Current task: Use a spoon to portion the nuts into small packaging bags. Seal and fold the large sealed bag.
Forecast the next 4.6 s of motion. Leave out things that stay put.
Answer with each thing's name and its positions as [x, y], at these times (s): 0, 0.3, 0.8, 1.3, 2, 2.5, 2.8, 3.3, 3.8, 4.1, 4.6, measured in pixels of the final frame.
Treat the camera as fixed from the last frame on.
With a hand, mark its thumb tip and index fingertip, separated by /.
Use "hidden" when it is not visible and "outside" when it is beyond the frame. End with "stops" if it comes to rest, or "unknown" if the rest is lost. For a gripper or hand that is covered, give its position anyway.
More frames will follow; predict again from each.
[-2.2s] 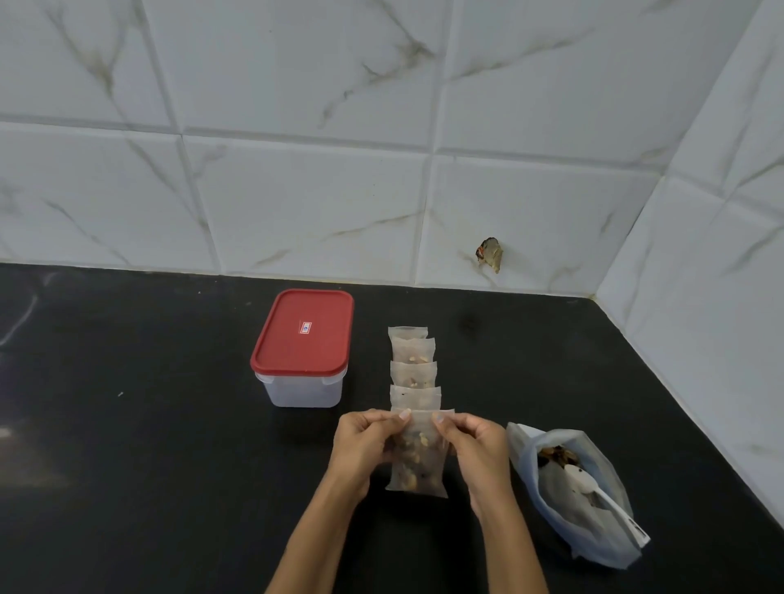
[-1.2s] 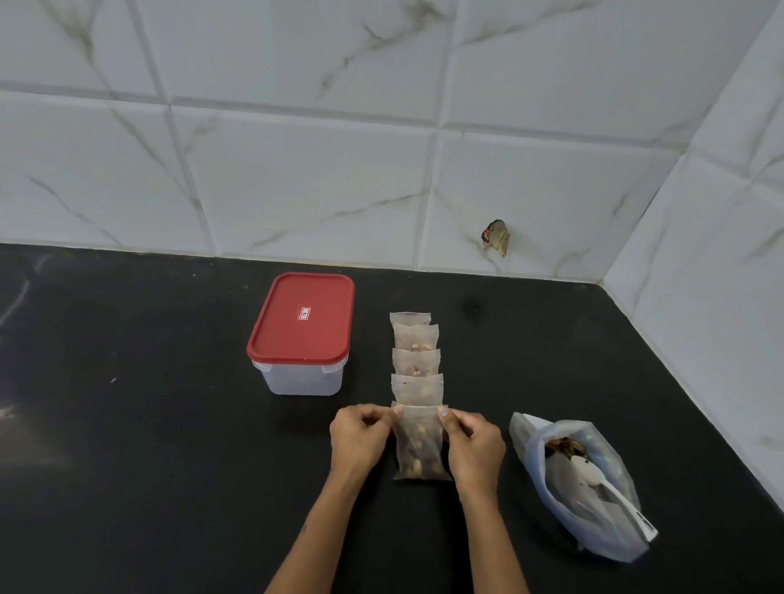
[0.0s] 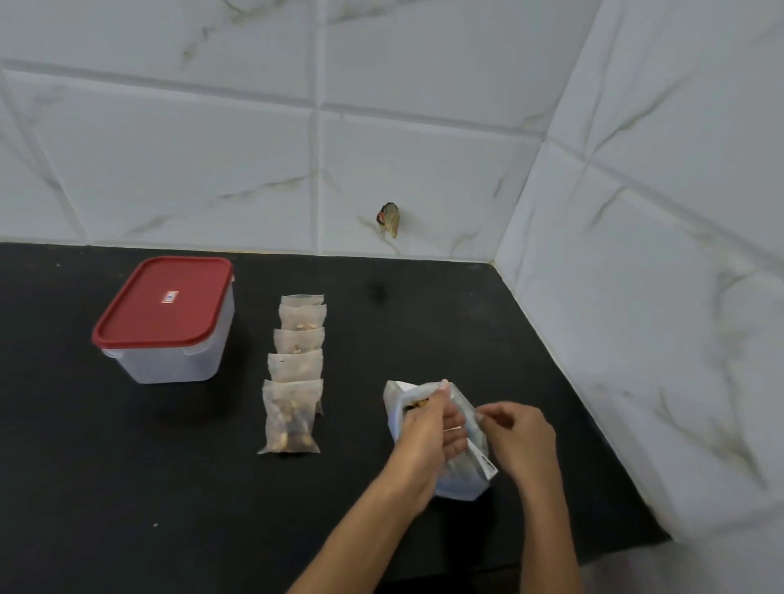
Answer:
white plastic spoon: [475, 452] [468, 446] [464, 443] [514, 421] [548, 463] [550, 456] stops
large zip bag with blue seal: [435, 438] [435, 438] [435, 438] [435, 438] [435, 438] [435, 438] [424, 424] [409, 389] [401, 367] [394, 361] [406, 340]
left hand: [445, 384]/[469, 412] [453, 396]/[472, 427] [463, 388]/[467, 421] [518, 390]/[520, 406] [558, 434]/[568, 454] [428, 417]/[364, 399] [422, 432]/[392, 425] [405, 405]/[381, 370] [389, 366]/[391, 360] [386, 352]/[383, 351] [389, 346]/[377, 322]
right hand: [481, 414]/[473, 410] [475, 441]/[473, 434] [472, 443]/[471, 436] [525, 427]/[529, 418] [564, 460]/[563, 454] [477, 433]/[489, 431] [446, 423]/[451, 428] [433, 398]/[442, 389] [421, 367]/[430, 363] [425, 368]/[423, 354] [426, 350]/[441, 334]

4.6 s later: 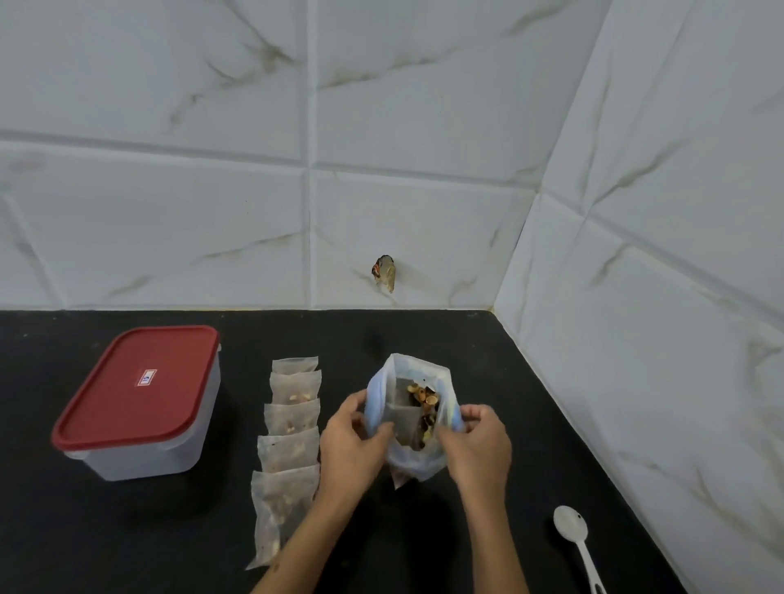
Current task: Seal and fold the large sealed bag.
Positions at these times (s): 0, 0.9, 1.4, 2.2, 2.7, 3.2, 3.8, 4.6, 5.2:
large zip bag with blue seal: [413, 418] [402, 436] [410, 441] [410, 437] [423, 429] [422, 426] [407, 426] [401, 430] [423, 430]
left hand: [395, 427]/[380, 398] [401, 431]/[367, 418] [376, 381]/[379, 415] [410, 379]/[398, 389] [398, 385]/[391, 376] [395, 374]/[390, 368] [396, 394]/[369, 388] [399, 451]/[393, 450] [417, 458]/[421, 437]
right hand: [435, 428]/[451, 410] [419, 444]/[423, 426] [432, 416]/[432, 423] [434, 374]/[429, 392] [418, 389]/[421, 373] [412, 376]/[421, 372] [424, 386]/[438, 385] [429, 428]/[418, 455] [444, 441]/[439, 442]

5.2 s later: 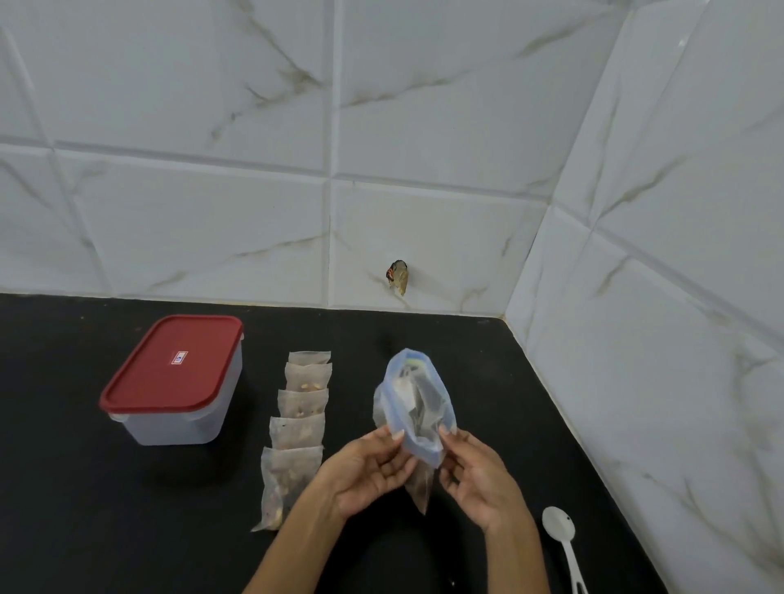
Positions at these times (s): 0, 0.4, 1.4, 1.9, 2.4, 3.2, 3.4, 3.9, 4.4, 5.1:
large zip bag with blue seal: [415, 419] [423, 429] [418, 461] [407, 466] [413, 478] [415, 455] [416, 443] [425, 427] [425, 420] [430, 432]
left hand: [408, 444]/[415, 427] [426, 448]/[413, 427] [415, 461]/[399, 451] [381, 456]/[380, 422] [398, 418]/[404, 431] [422, 386]/[412, 396] [407, 377]/[408, 373] [419, 350]/[397, 354] [401, 412]/[402, 414] [416, 412]/[423, 425]
right hand: [435, 431]/[431, 432] [434, 450]/[439, 447] [434, 471]/[446, 457] [435, 452]/[447, 444] [421, 431]/[425, 434] [404, 414]/[414, 435] [434, 388]/[434, 379] [425, 350]/[439, 344] [437, 413]/[433, 423] [456, 439]/[450, 428]

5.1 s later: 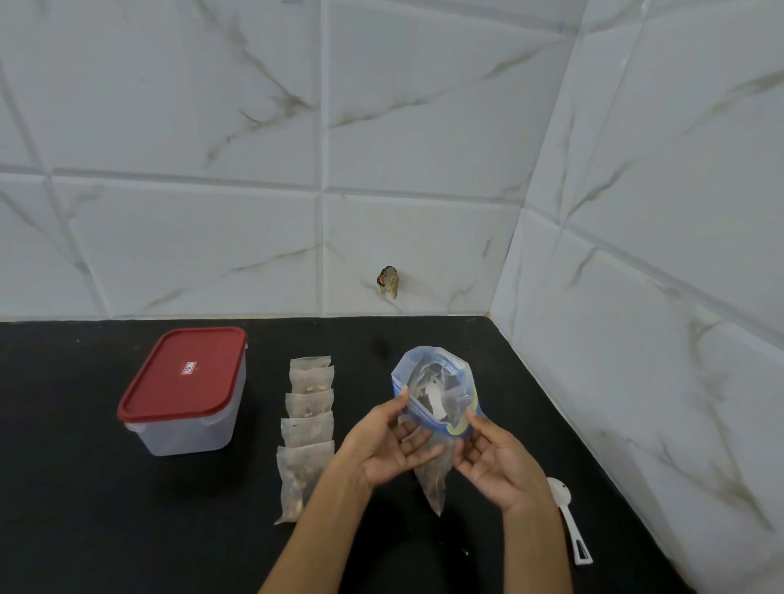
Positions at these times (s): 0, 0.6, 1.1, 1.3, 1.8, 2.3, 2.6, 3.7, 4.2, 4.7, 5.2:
large zip bag with blue seal: [436, 413] [441, 423] [440, 424] [442, 428] [433, 428] [432, 437] [431, 438] [428, 430] [416, 441] [415, 416] [416, 402]
left hand: [422, 396]/[428, 408] [436, 432]/[416, 424] [428, 401]/[426, 406] [408, 409]/[408, 402] [408, 376]/[419, 391] [401, 402]/[410, 386] [415, 376]/[412, 401] [412, 362]/[408, 364] [409, 344]/[410, 346] [395, 365]/[391, 342] [474, 470]/[368, 421]
right hand: [460, 416]/[453, 408] [458, 429]/[472, 415] [458, 401]/[455, 400] [479, 422]/[482, 402] [469, 386]/[446, 395] [475, 415]/[476, 394] [461, 416]/[456, 410] [434, 375]/[437, 368] [414, 345]/[420, 342] [409, 434]/[437, 431] [439, 424]/[454, 404]

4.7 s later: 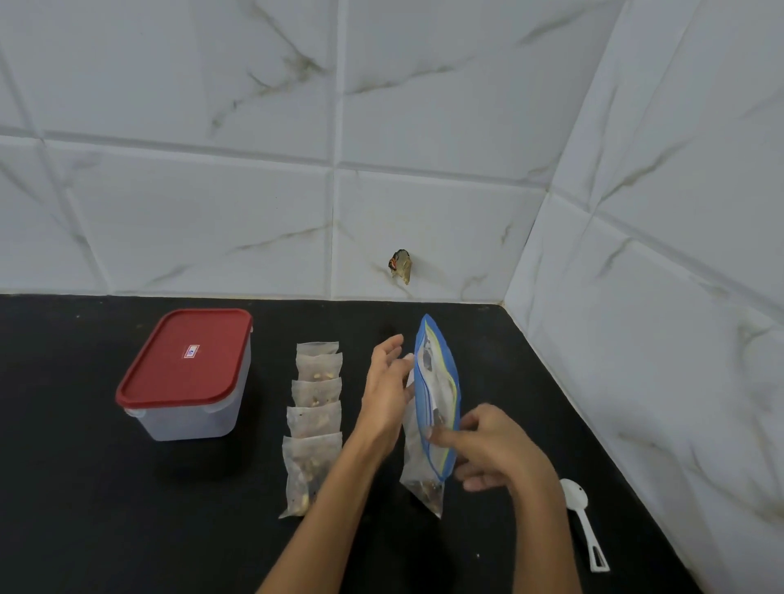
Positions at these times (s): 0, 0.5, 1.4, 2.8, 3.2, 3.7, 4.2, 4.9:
large zip bag with blue seal: [431, 414] [431, 399] [449, 414] [471, 452] [466, 442] [445, 432] [437, 437] [449, 419]
left hand: [410, 359]/[407, 334] [491, 474]/[379, 416] [433, 470]/[390, 405] [450, 456]/[422, 424] [419, 427]/[411, 414] [511, 383]/[506, 357] [505, 375]/[504, 375] [456, 407]/[440, 325]
right hand: [425, 434]/[454, 431] [456, 424]/[472, 403] [525, 371]/[531, 357] [403, 379]/[394, 376] [540, 421]/[528, 405] [527, 367]/[513, 356] [490, 475]/[493, 467] [524, 389]/[518, 374]

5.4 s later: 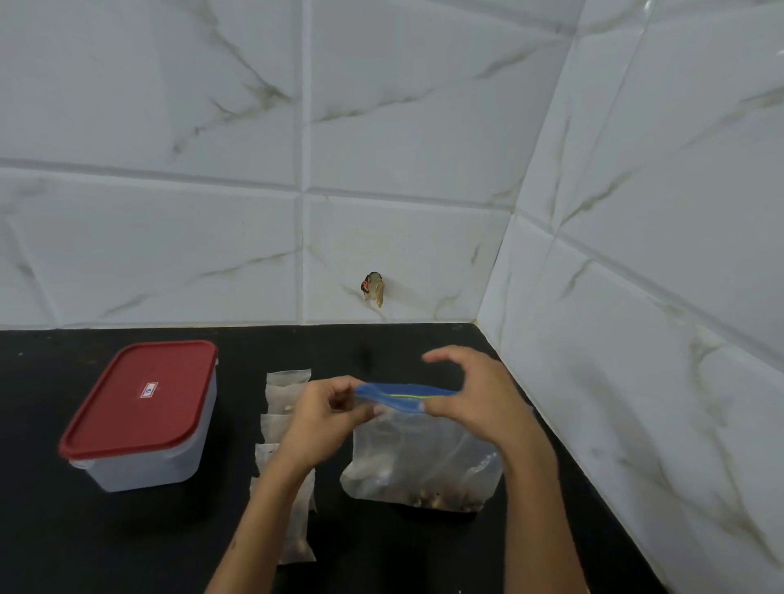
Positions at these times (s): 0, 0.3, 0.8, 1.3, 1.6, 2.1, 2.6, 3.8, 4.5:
left hand: [380, 410]/[384, 395] [377, 395]/[379, 386] [374, 382]/[375, 376] [372, 378]/[375, 380] [372, 368]/[377, 369] [387, 376]/[392, 377] [378, 382]/[380, 385] [379, 395]/[363, 344] [404, 391]/[407, 383]
right hand: [424, 404]/[421, 353] [384, 392]/[384, 379] [381, 383]/[379, 373] [368, 379]/[375, 372] [379, 378]/[379, 364] [386, 383]/[386, 383] [399, 385]/[399, 385] [405, 400]/[400, 390] [413, 406]/[410, 395]

